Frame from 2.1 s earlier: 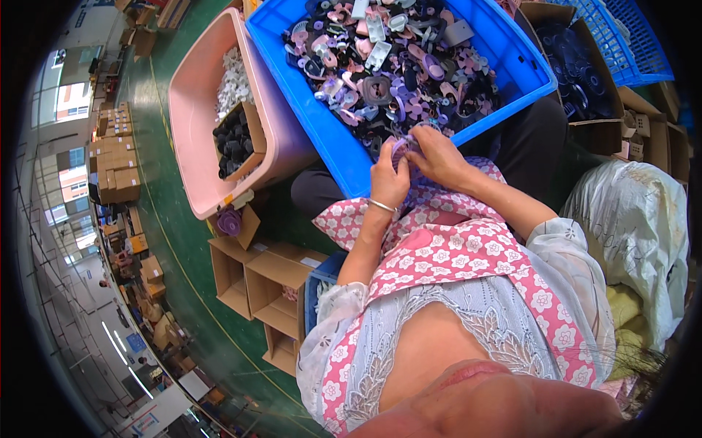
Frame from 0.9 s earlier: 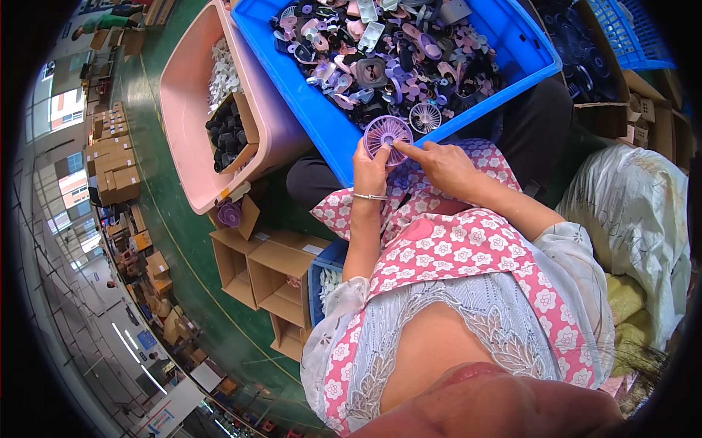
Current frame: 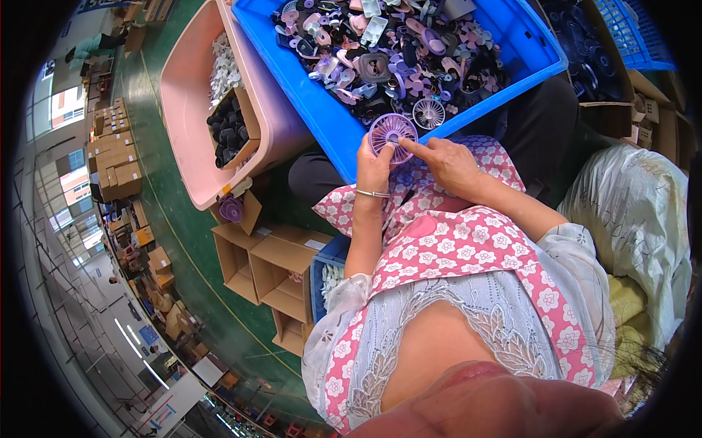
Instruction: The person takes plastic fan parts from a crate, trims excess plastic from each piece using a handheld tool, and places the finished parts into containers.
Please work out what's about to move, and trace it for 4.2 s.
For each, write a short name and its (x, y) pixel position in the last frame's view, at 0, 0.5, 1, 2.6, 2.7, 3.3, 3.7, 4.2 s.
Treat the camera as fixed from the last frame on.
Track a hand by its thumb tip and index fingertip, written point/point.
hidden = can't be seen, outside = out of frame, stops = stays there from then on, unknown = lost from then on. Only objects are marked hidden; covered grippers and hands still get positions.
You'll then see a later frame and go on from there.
purple round fan grille: (393, 138) (390, 136) (383, 132) (390, 138) (390, 139) (388, 150) (373, 144) (363, 126)
dark-handled trimming tool: hidden hidden hidden (404, 144) (404, 145) (423, 162) (434, 172) (428, 162)
left hand: (391, 143)/(387, 128) (391, 140)/(383, 124) (381, 140)/(382, 120) (390, 143)/(385, 128) (390, 143)/(385, 128) (389, 153)/(387, 136) (374, 148)/(373, 130) (365, 129)/(355, 119)
right hand: (430, 159)/(404, 140) (430, 160)/(402, 136) (415, 150)/(392, 133) (421, 159)/(402, 137) (421, 159)/(402, 138) (426, 163)/(404, 146) (406, 156)/(379, 143) (411, 146)/(389, 135)

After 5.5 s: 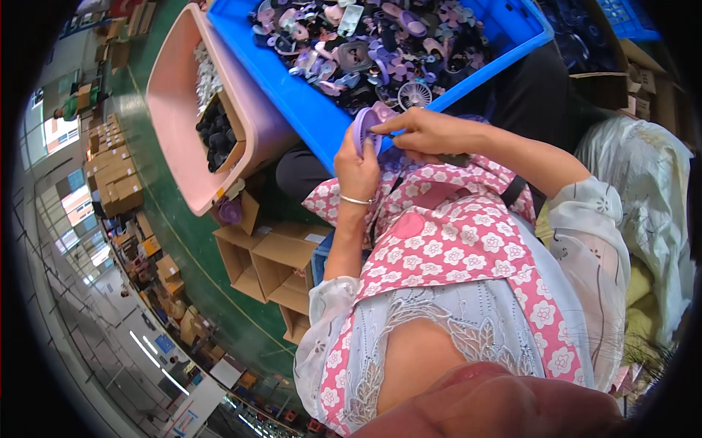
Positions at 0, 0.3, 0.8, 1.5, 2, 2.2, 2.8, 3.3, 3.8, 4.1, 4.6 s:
purple round fan grille: (367, 131) (351, 126) (352, 127) (344, 135) (332, 118) (234, 223) (204, 244) (211, 240) hidden hidden hidden
purple round fan grille: hidden hidden hidden hidden hidden hidden hidden hidden hidden (419, 22) (380, 55)
dark-handled trimming tool: (437, 154) (420, 144) (394, 128) (426, 127) (402, 94) (312, 130) (404, 94) (433, 75) (414, 46) (406, 30) (397, 58)
left hand: (368, 138)/(363, 117) (365, 132)/(356, 113) (374, 125)/(366, 112) (325, 106)/(369, 98) (333, 113)/(329, 101) (279, 171)/(271, 167) (225, 213)/(234, 213) (270, 176)/(280, 176) (369, 115)/(370, 112) (395, 125)/(392, 120) (360, 91)/(368, 88)
right hand: (407, 150)/(383, 139) (394, 137)/(375, 129) (397, 130)/(380, 116) (383, 105)/(382, 97) (368, 82)/(368, 71) (304, 136)/(295, 120) (388, 82)/(387, 78) (413, 54)/(401, 61) (400, 41)/(408, 43) (415, 39)/(423, 26) (394, 63)/(388, 55)

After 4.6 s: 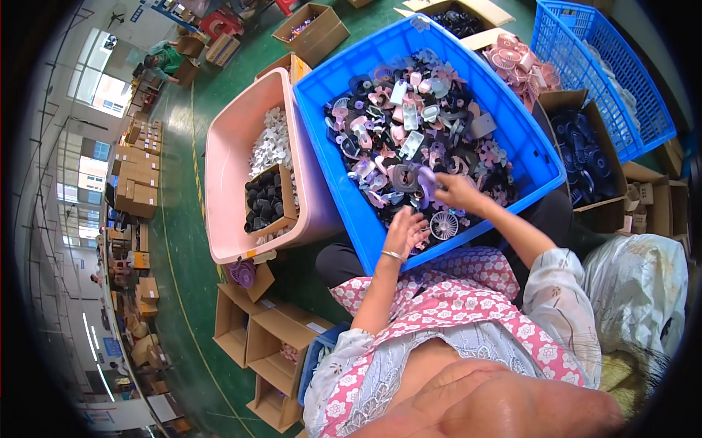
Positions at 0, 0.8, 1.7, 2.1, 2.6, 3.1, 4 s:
purple round fan grille: (428, 183) (391, 218) (421, 234) (426, 244) (430, 255) (417, 225) (425, 239)
dark-handled trimming tool: (441, 188) (449, 212) (440, 223) (433, 224) (435, 241) (444, 219) (433, 230)
left hand: (407, 210)/(410, 208) (353, 205)/(396, 193) (427, 237)/(424, 229) (427, 244)/(423, 235) (430, 253)/(427, 242) (417, 224)/(413, 219) (426, 246)/(425, 233)
right hand: (437, 192)/(434, 184) (436, 218)/(435, 216) (433, 234)/(435, 226) (431, 244)/(435, 234) (437, 251)/(439, 240) (424, 226)/(428, 224) (431, 244)/(436, 233)

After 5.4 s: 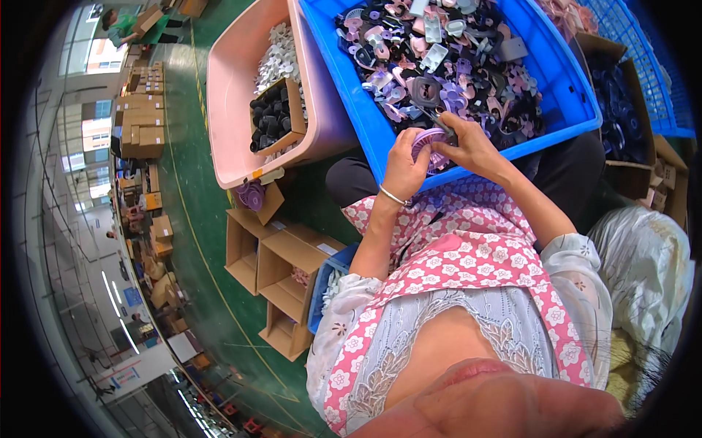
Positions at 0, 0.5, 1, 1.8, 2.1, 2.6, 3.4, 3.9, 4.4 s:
purple round fan grille: (431, 148) (428, 155) (411, 140) (418, 142) (424, 142) (403, 135) (434, 148) (303, 185) (258, 197)
dark-handled trimming tool: (443, 127) (436, 137) (450, 152) (446, 162) (440, 159) (431, 154) (464, 143) (432, 131) (467, 143)
left hand: (428, 146)/(426, 137) (431, 151)/(430, 142) (411, 144)/(405, 126) (416, 145)/(414, 129) (420, 152)/(420, 134) (398, 133)/(394, 123) (434, 154)/(423, 137) (309, 190)/(306, 188) (264, 198)/(265, 203)
right hand: (436, 144)/(441, 130) (439, 151)/(448, 141) (454, 167)/(448, 141) (452, 175)/(435, 148) (458, 179)/(435, 150) (435, 161)/(420, 137) (460, 147)/(454, 133) (435, 139)/(423, 124) (460, 148)/(456, 135)

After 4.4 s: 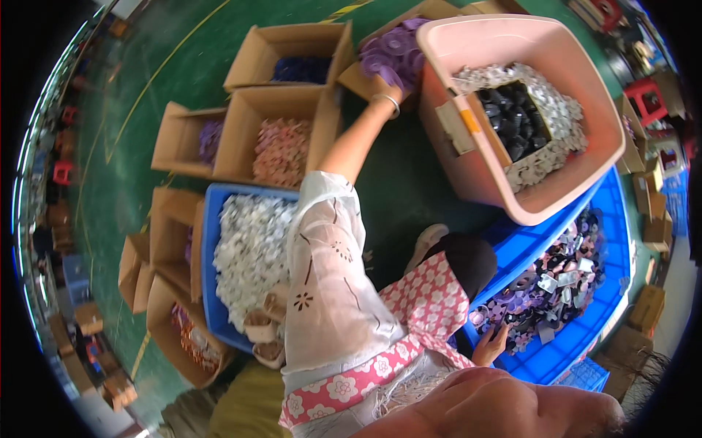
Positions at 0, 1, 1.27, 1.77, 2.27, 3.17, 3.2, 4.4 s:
pale pink round fan grille: (483, 317) (483, 317) (483, 317) (470, 315) (540, 323) (551, 355) (551, 356) (545, 395)
dark-handled trimming tool: (496, 332) (505, 291) (525, 270) (463, 296) (510, 321) (520, 342) (520, 344) (520, 388)
left hand: (385, 83)/(374, 79) (549, 283)/(549, 279) (552, 255)/(551, 252) (554, 260)/(553, 258) (528, 320)/(536, 293) (557, 301)/(540, 320) (557, 303)/(540, 322) (501, 290)/(522, 272)
right hand: (491, 326)/(499, 320) (498, 293)/(499, 292) (521, 273)/(526, 266) (459, 308)/(456, 297) (519, 307)/(514, 305) (521, 338)/(519, 330) (522, 339)/(520, 331) (532, 388)/(532, 381)

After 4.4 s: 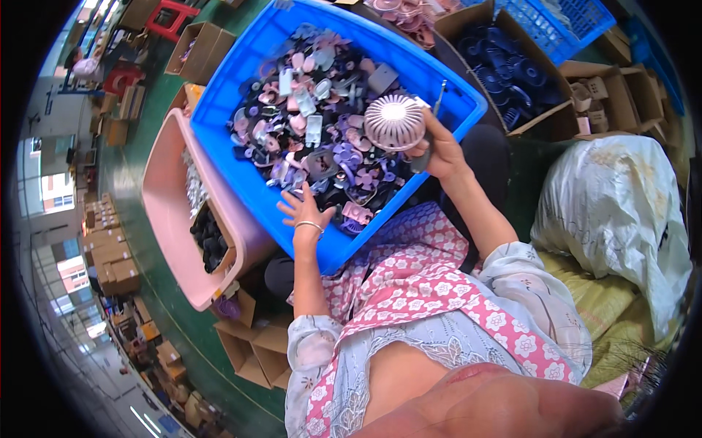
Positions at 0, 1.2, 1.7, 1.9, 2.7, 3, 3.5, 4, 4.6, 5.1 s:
pale pink round fan grille: (394, 122) outside outside hidden hidden hidden hidden hidden hidden hidden
dark-handled trimming tool: (428, 137) (432, 7) outside outside (370, 108) (353, 160) (350, 153) (346, 144) (330, 214) (332, 234)
black rectangular plastic housing: hidden hidden hidden hidden hidden hidden (313, 122) (342, 160) (317, 224) (315, 227)
left hand: (330, 204)/(307, 185) (342, 167)/(345, 165) (352, 200)/(352, 200) (353, 199)/(353, 198) (361, 215)/(351, 206) (365, 219)/(355, 212) (365, 216)/(355, 204) (336, 193)/(325, 189) (285, 214)/(312, 200) (285, 220)/(314, 208)
right hand: (425, 110)/(411, 119) (403, 24)/(419, 4) outside outside (360, 149)/(340, 141) (373, 160)/(358, 160) (328, 128)/(305, 127) (346, 164)/(348, 162) (340, 223)/(328, 203) (336, 241)/(323, 232)

